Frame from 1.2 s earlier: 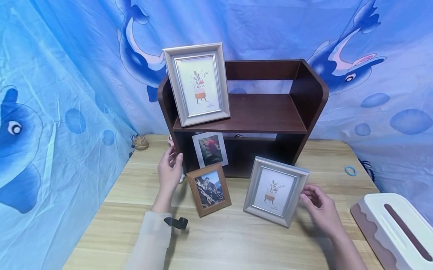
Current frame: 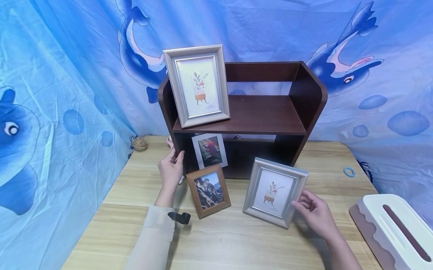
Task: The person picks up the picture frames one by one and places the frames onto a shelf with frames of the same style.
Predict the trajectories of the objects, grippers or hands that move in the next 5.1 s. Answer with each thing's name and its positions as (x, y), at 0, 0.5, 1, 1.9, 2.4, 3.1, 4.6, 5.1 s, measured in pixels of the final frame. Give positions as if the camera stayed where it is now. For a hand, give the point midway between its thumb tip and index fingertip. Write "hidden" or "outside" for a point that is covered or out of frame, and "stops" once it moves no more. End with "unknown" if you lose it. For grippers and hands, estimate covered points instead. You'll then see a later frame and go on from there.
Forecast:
silver picture frame with plant print: (275, 192) (275, 192) (278, 187) (287, 175) (293, 170) (302, 154) (293, 100) (286, 92)
right hand: (291, 198) (291, 198) (296, 195) (307, 184) (316, 179) (327, 166) (317, 104) (307, 92)

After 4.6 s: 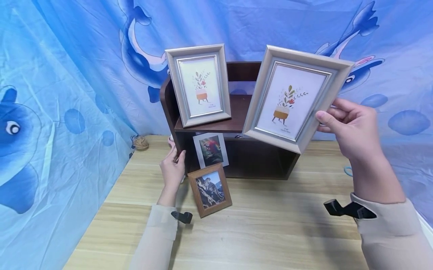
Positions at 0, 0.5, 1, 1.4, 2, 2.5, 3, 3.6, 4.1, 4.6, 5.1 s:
silver picture frame with plant print: (295, 100) (288, 91) (281, 89) (275, 87) stops
right hand: (318, 103) (308, 92) (300, 86) (293, 83) (293, 83) (295, 83) (295, 91) (293, 99) (296, 101) (297, 107) (306, 116)

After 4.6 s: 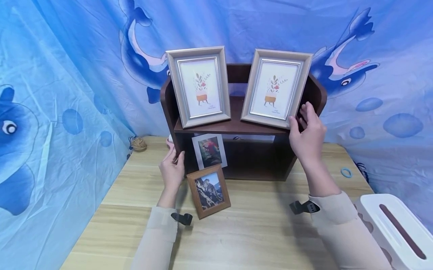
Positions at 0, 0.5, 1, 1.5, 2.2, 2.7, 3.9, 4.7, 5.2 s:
small brown wooden picture frame: (208, 191) (208, 191) (208, 191) (208, 191) (208, 191) (208, 191) (209, 191) (211, 191) (219, 188)
left hand: (176, 147) (176, 147) (176, 147) (176, 147) (174, 156) (173, 167) (195, 193) (195, 195) (203, 191)
right hand: (296, 108) (305, 118) (311, 131) (307, 146) (291, 150) (290, 153) stops

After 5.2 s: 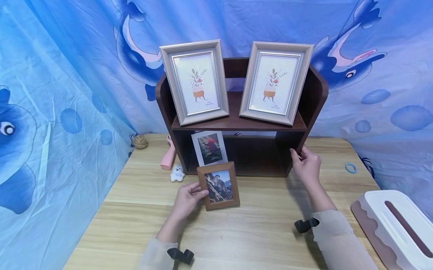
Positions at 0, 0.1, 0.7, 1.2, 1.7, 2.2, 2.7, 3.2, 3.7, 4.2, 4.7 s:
small brown wooden picture frame: (219, 186) (221, 185) (235, 178) (238, 169) (243, 164) (251, 160) (257, 153) (259, 152) stops
left hand: (203, 189) (205, 187) (218, 177) (222, 169) (227, 163) (235, 158) (241, 150) (243, 147) (246, 147) stops

